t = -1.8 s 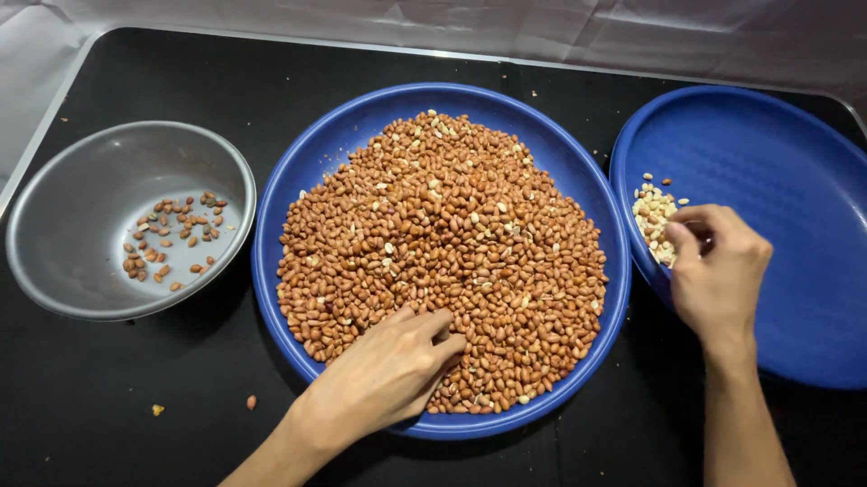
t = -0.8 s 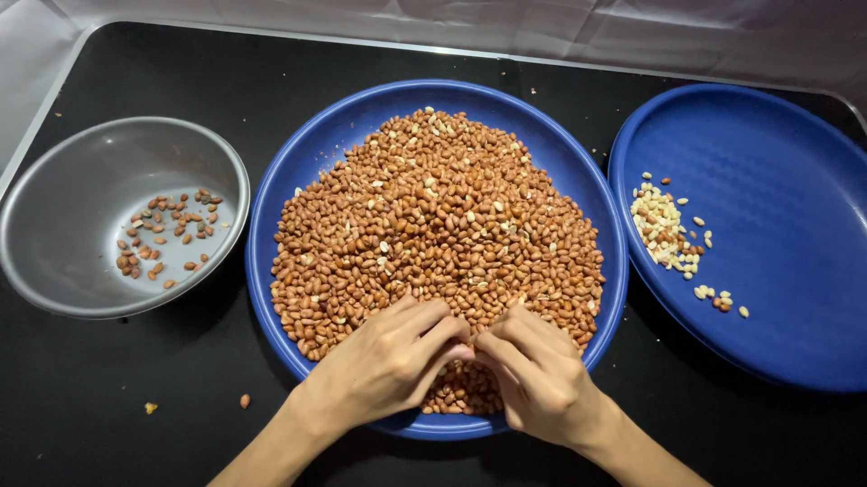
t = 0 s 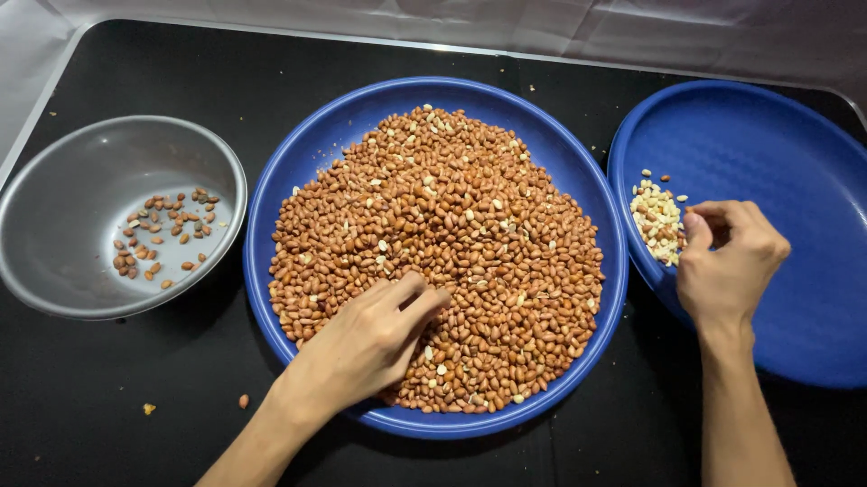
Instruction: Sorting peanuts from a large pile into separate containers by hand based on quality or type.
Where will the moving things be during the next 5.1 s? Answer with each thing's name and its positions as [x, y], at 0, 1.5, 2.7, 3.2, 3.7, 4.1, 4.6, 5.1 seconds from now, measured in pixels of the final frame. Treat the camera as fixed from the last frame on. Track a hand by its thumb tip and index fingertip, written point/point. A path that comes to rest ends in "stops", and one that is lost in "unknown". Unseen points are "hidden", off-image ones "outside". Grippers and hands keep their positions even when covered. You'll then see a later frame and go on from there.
left hand: [418, 325]/[450, 299] [418, 334]/[453, 310] [440, 313]/[432, 308] [410, 254]/[429, 242] [430, 221]/[420, 208] [430, 200]/[426, 199] [448, 176]/[457, 179] [487, 192]/[498, 149]
right hand: [694, 215]/[688, 212] [514, 298]/[509, 295] [689, 217]/[689, 211] [575, 204]/[571, 211] [512, 202]/[512, 204] [616, 183]/[614, 192] [613, 178]/[571, 167] [513, 184]/[504, 148]

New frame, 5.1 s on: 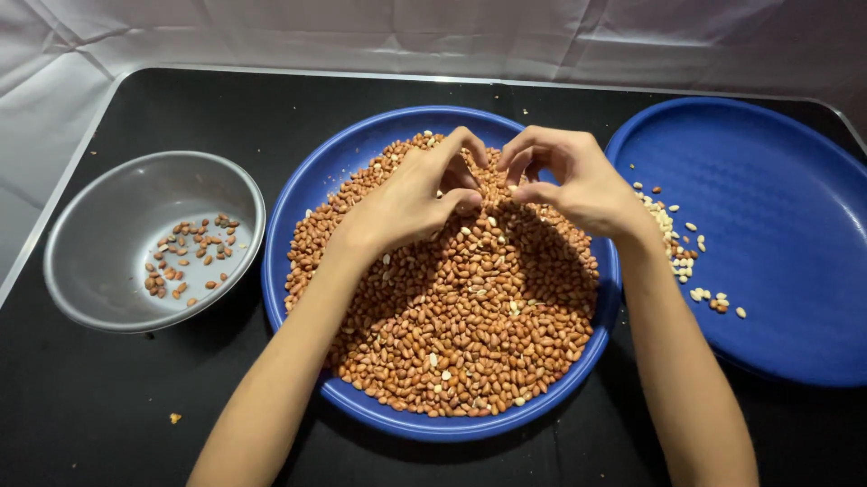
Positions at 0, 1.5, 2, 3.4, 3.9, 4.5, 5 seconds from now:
left hand: [481, 207]/[488, 168] [462, 189]/[458, 175] [434, 201]/[431, 201] [477, 208]/[475, 206] [452, 214]/[480, 206] [449, 222]/[453, 210] [413, 223]/[409, 218]
right hand: [505, 199]/[495, 167] [505, 176]/[507, 165] [665, 173]/[672, 174] [476, 208]/[476, 206] [637, 192]/[642, 199] [513, 219]/[502, 206] [507, 225]/[487, 222]

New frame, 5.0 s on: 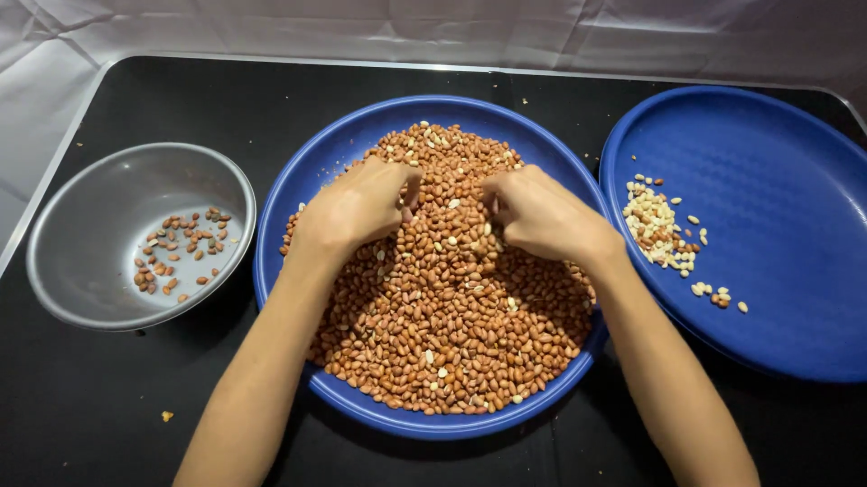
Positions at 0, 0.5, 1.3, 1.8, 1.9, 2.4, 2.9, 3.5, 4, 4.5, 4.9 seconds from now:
left hand: [409, 216]/[405, 211] [428, 230]/[442, 202] [385, 191]/[392, 182] [403, 202]/[430, 158] [401, 195]/[415, 158] [372, 178]/[374, 159] [387, 199]/[414, 176] [413, 224]/[453, 188] [412, 219]/[446, 182] [398, 218]/[424, 183] [402, 219]/[421, 184]
right hand: [506, 219]/[485, 216] [472, 236]/[460, 227] [521, 209]/[488, 198] [482, 224]/[439, 211] [496, 213]/[464, 201] [535, 187]/[514, 157] [526, 207]/[475, 191] [480, 242]/[462, 240] [502, 238]/[463, 221] [519, 250]/[553, 238] [520, 245]/[540, 244]

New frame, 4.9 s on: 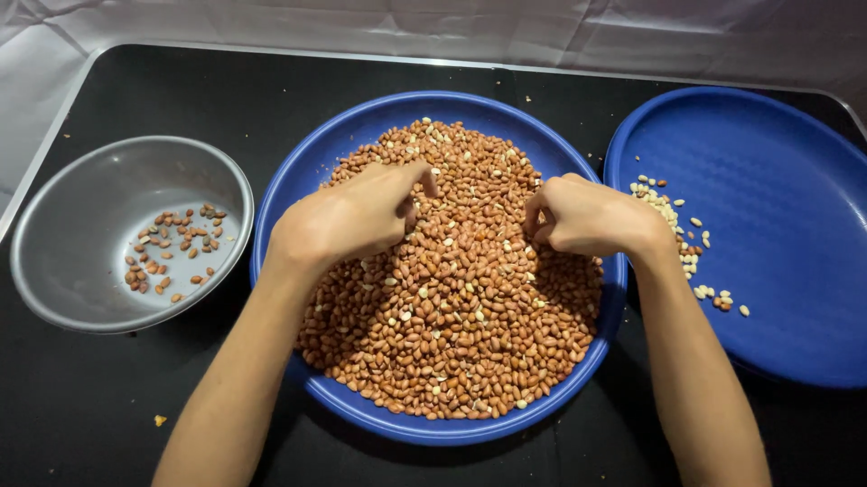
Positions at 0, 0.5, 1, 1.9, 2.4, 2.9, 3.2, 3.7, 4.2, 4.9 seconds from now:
pale skinless peanut: hidden hidden hidden [494, 243] [496, 243] [498, 235] [565, 198] [678, 175] hidden hidden
left hand: [405, 217]/[424, 181] [401, 218]/[408, 200] [395, 242]/[392, 243] [417, 235]/[432, 224] [424, 252]/[429, 244] [403, 226]/[425, 214] [388, 223]/[401, 233] [382, 225]/[392, 237] [376, 228]/[388, 242] [388, 239]/[385, 241]
right hand: [524, 245]/[545, 244] [523, 237]/[531, 235] [520, 240]/[535, 241] [500, 244]/[509, 248] [502, 242]/[497, 248] [506, 235]/[496, 239] [566, 208]/[573, 215] [717, 179]/[698, 189] [592, 201]/[577, 209] [520, 233]/[516, 230]

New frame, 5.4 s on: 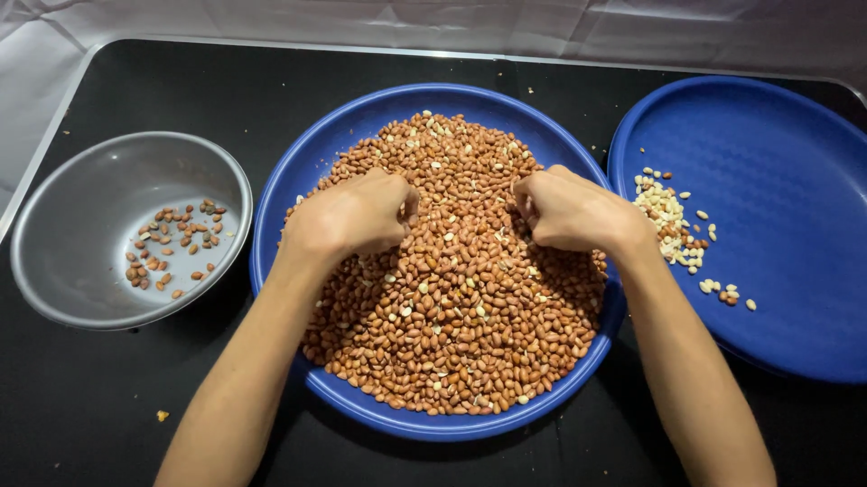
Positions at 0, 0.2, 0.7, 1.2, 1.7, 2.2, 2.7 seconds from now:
left hand: [396, 237]/[391, 234] [390, 242]/[389, 240] [407, 238]/[413, 241] [444, 230]/[445, 229] [435, 231]/[443, 214] [404, 217]/[432, 208] [411, 217]/[437, 196]
right hand: [532, 225]/[528, 227] [531, 225]/[528, 228] [495, 249]/[491, 253] [493, 238]/[487, 249] [496, 247]/[501, 246] [525, 232]/[479, 229] [543, 224]/[481, 200]

